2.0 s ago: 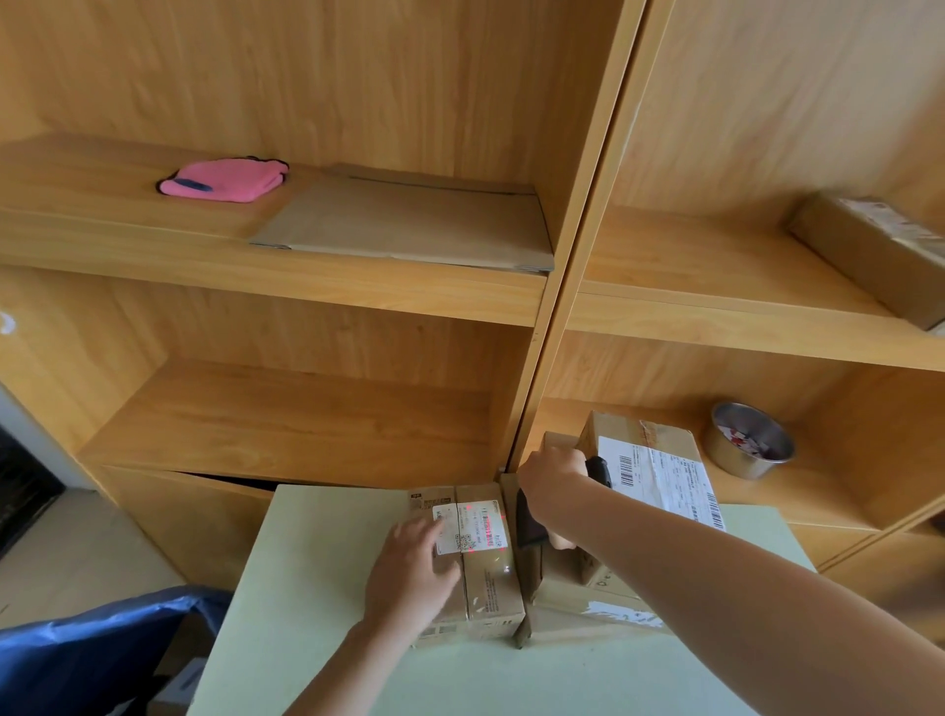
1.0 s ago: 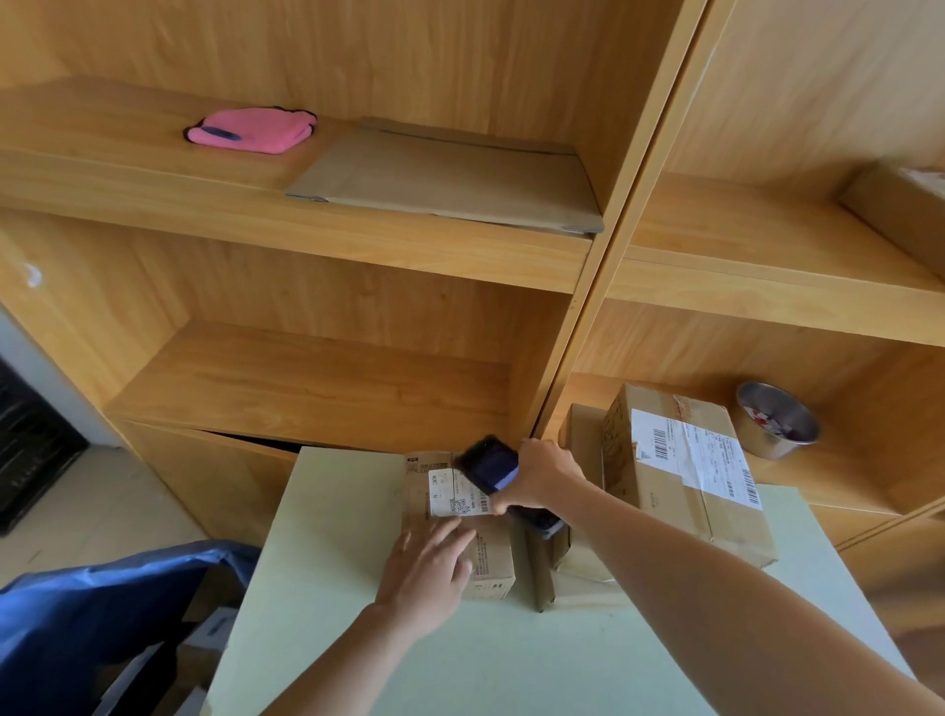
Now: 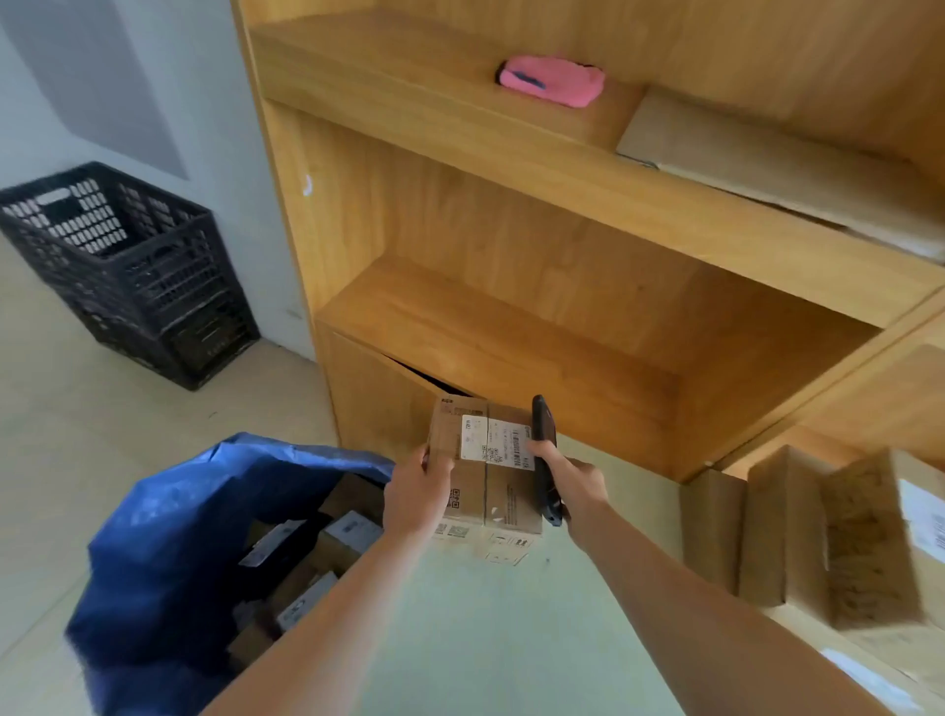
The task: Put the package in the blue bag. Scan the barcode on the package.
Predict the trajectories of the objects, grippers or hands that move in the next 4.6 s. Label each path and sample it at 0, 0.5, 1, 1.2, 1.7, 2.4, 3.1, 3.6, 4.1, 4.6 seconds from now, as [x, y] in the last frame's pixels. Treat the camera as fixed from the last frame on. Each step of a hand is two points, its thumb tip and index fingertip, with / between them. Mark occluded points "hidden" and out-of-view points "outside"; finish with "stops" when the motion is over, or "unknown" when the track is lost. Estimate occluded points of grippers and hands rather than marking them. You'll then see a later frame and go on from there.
black handheld barcode scanner: [546, 458] [334, 484] [323, 537] [330, 525] [359, 458] [714, 437] outside outside outside outside
small SF cardboard box: [484, 475] [289, 530] [299, 585] [288, 583] [208, 590] stops
taped cardboard box with wide label: [886, 539] [886, 539] [886, 539] [886, 539] [886, 539] [886, 539] [886, 539] [886, 539] [886, 539] [901, 574]
left hand: [448, 450]/[455, 458] [223, 523]/[235, 532] [222, 581]/[208, 577] [216, 550]/[194, 549] [294, 442]/[275, 427] [694, 403]/[691, 408] outside outside/[906, 529] outside/[920, 529] [907, 515]/[887, 526]
right hand: [528, 446]/[537, 471] [304, 488]/[322, 504] [293, 536]/[329, 543] [299, 522]/[333, 533] [340, 458]/[364, 469] [699, 435]/[700, 441] outside outside outside outside

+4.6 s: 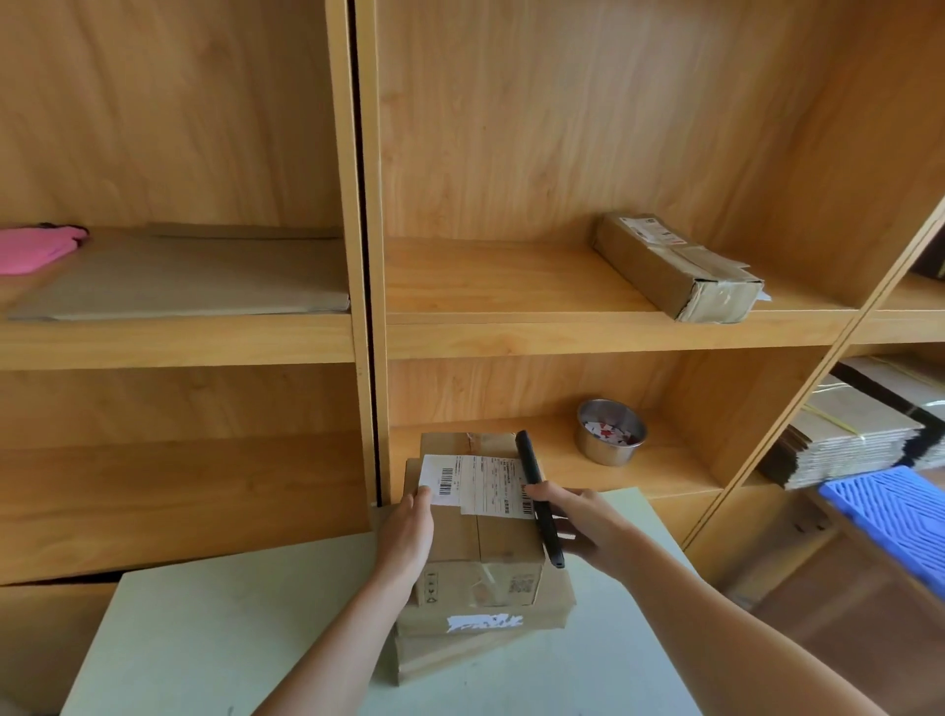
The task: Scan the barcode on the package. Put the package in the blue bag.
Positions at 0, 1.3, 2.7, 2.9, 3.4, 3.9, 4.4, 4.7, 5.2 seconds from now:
black handheld barcode scanner: [539, 497] [96, 649] outside outside [94, 679] [427, 543] [564, 538] [560, 523] [563, 532]
taped cardboard box with wide label: [477, 521] outside outside stops
cardboard box with torn sticker: [487, 616] [487, 616] [487, 616] [487, 616] [487, 616] [487, 616] [487, 616] [487, 616] [485, 541]
left hand: [424, 487]/[436, 497] outside outside outside outside [348, 529]/[345, 508] [429, 530]/[441, 522] [427, 518]/[413, 504] [434, 537]/[403, 521]
right hand: [525, 496]/[528, 508] [53, 662]/[72, 679] outside outside outside/[86, 692] [404, 567]/[431, 549] [568, 578]/[572, 525] [563, 557]/[571, 510] [542, 530]/[560, 544]

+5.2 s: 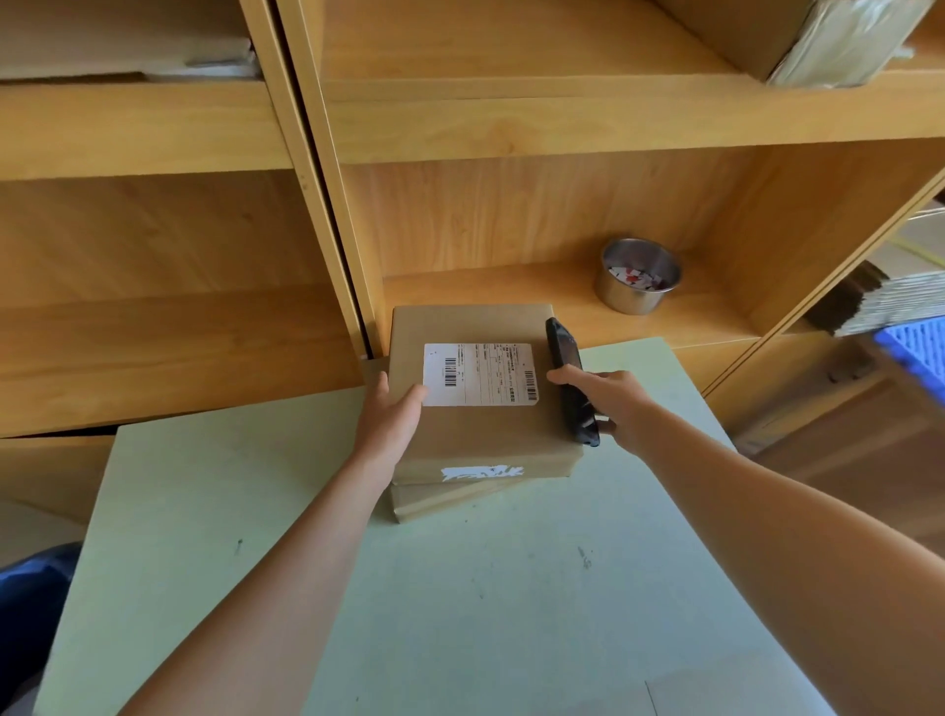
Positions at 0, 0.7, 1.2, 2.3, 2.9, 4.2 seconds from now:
black handheld barcode scanner: [571, 381] [468, 414] [211, 469] outside outside [356, 415]
cardboard box with torn sticker: [480, 391] [368, 451] [118, 529] outside outside outside
left hand: [419, 388]/[386, 372] [247, 476]/[257, 484] outside outside outside [209, 425]/[227, 416]
right hand: [546, 379]/[567, 393] [431, 422]/[453, 422] [161, 484]/[220, 472] outside outside [328, 438]/[360, 418]

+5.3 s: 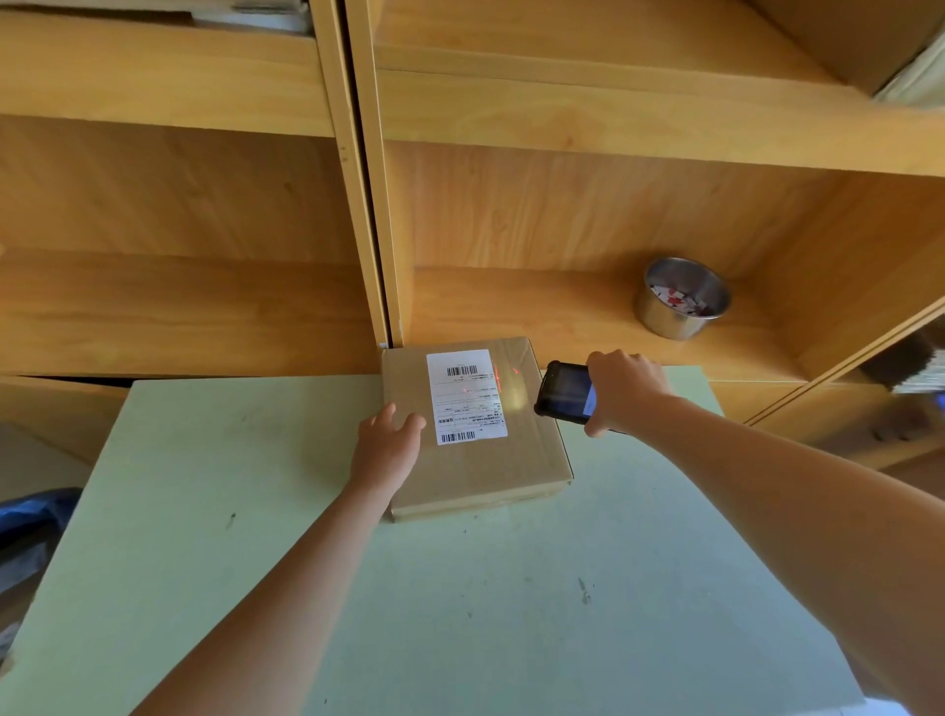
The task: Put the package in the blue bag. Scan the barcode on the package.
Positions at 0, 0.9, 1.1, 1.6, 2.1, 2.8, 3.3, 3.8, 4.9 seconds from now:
black handheld barcode scanner: [582, 394] [549, 432] [538, 438] [245, 461] outside outside outside outside [512, 528]
flat cardboard box with white label: [472, 428] [462, 432] [445, 445] [122, 494] outside outside outside outside hidden
left hand: [421, 414]/[396, 403] [399, 429]/[373, 421] [369, 436]/[356, 426] outside outside outside outside outside [398, 507]/[362, 467]
right hand: [591, 431]/[599, 382] [522, 432]/[546, 440] [510, 440]/[533, 450] [173, 477]/[251, 463] outside outside outside outside [483, 532]/[536, 517]

